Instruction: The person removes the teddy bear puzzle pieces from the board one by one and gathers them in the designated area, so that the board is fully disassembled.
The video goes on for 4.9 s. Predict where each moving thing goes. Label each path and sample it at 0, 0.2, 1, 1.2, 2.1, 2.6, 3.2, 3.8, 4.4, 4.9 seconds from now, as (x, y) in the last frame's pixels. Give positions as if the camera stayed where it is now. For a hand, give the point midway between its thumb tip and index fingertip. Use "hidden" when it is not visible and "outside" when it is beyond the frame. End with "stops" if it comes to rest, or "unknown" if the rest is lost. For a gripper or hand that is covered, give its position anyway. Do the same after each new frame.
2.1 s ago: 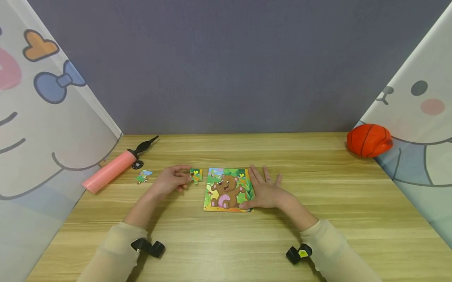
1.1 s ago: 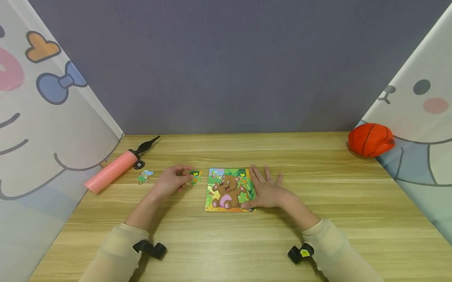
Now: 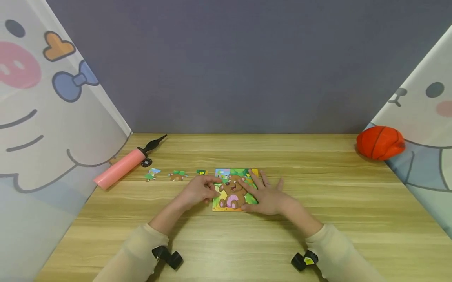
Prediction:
yellow and brown bear arm puzzle piece: (222, 187) (222, 187) (223, 187) (224, 186) (222, 184) (214, 180) (202, 182) (189, 182) (175, 185) (162, 188)
left hand: (220, 192) (220, 192) (219, 191) (219, 188) (214, 184) (205, 178) (192, 179) (180, 181) (165, 184) (153, 186)

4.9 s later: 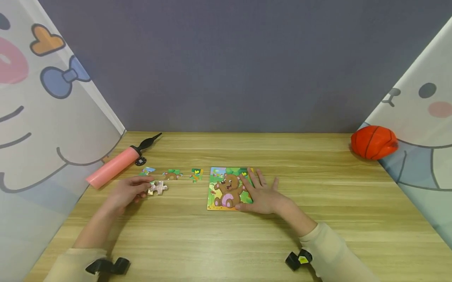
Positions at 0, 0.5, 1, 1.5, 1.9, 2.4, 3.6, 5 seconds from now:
yellow and brown bear arm puzzle piece: (157, 187) (145, 189) (139, 189) stops
left hand: (147, 185) (135, 186) (129, 185) (134, 181) (154, 182) (176, 184) (222, 188) (228, 189)

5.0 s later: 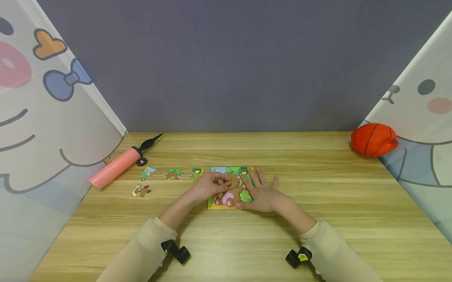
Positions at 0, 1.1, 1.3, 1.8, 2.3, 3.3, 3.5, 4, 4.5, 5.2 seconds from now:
brown bear chest puzzle piece: (231, 188) (232, 187) (231, 186) (228, 185) (221, 185) (203, 185) (199, 185) (191, 186) (181, 189) (168, 193)
left hand: (228, 188) (228, 184) (228, 183) (223, 182) (217, 183) (196, 183) (192, 183) (184, 184) (174, 187) (161, 189)

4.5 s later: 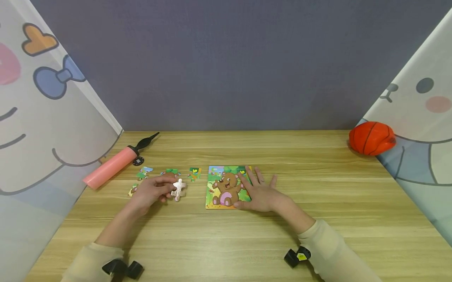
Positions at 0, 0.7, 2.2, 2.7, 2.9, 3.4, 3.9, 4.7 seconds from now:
brown bear chest puzzle piece: (179, 190) (166, 193) hidden hidden (166, 193) stops
left hand: (171, 187) (158, 189) (181, 192) (192, 197) (200, 197) (218, 194) (227, 189) (237, 186)

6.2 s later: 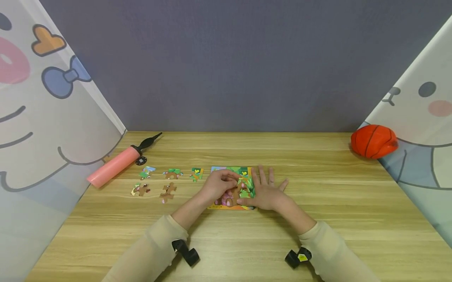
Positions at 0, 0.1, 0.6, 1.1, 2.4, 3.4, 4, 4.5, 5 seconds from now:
green puzzle piece with bear paw: (244, 186) (243, 186) (236, 181) (223, 183) (198, 188) (193, 191) stops
left hand: (238, 183) (237, 183) (229, 179) (216, 181) (189, 185) (184, 188) (199, 191) (212, 195) (218, 198)

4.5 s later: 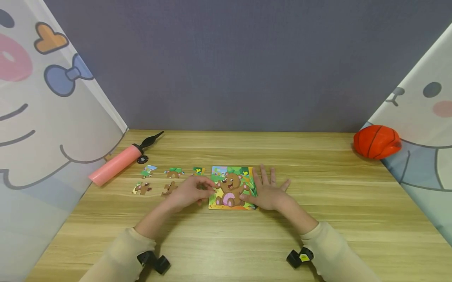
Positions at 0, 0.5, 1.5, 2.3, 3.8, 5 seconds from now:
yellow corner puzzle piece with bear foot: (218, 199) (218, 199) (219, 199) (221, 197) (190, 193) (154, 204)
left hand: (213, 195) (219, 198) (220, 198) (219, 194) (186, 188) (149, 199)

